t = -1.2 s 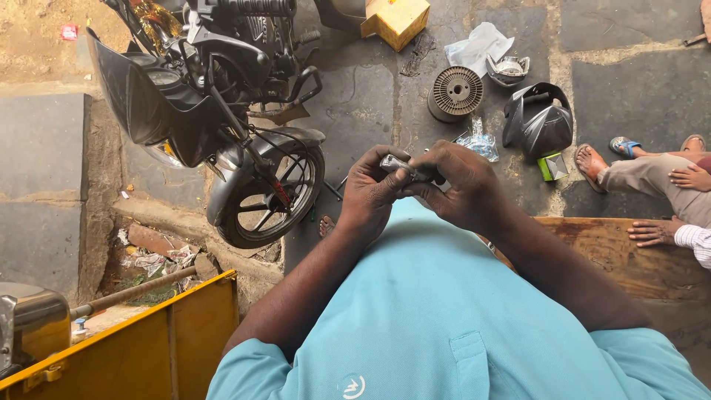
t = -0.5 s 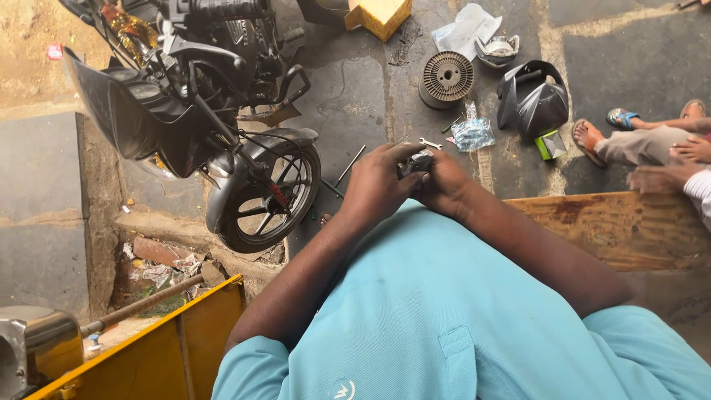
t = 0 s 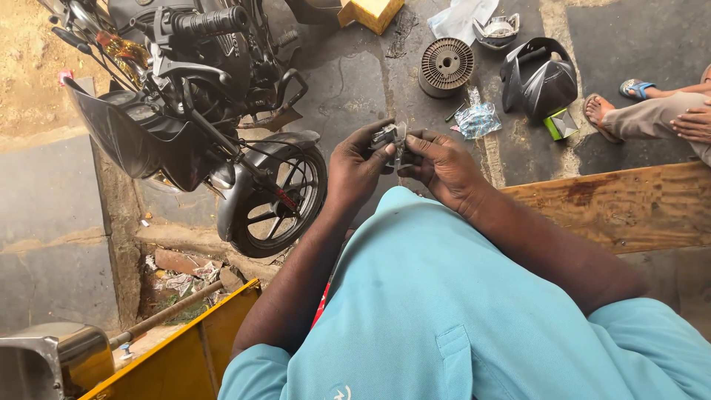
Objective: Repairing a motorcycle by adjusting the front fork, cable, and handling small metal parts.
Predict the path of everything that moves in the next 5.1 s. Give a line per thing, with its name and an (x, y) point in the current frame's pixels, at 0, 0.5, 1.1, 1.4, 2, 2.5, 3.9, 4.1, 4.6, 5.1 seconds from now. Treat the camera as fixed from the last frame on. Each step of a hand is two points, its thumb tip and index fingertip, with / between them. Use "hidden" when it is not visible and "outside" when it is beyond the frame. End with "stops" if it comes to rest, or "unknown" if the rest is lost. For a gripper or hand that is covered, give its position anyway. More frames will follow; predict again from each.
small metal part with clear plastic wrapper: (394, 142) (396, 145) (395, 139) (396, 142) (394, 139) (396, 139) (399, 149) (406, 156) (406, 152) (401, 161)
left hand: (395, 148)/(391, 121) (391, 148)/(389, 131) (390, 154)/(383, 136) (388, 151)/(385, 137) (383, 148)/(385, 141) (390, 151)/(382, 138) (406, 160)/(398, 152) (409, 161)/(400, 153) (413, 168)/(404, 160) (405, 173)/(399, 166)
right hand: (415, 136)/(402, 139) (409, 152)/(404, 145) (404, 154)/(398, 145) (408, 144)/(403, 148) (409, 151)/(403, 146) (399, 160)/(403, 154) (412, 155)/(406, 155) (415, 155)/(407, 158) (416, 159)/(411, 157) (413, 167)/(405, 161)

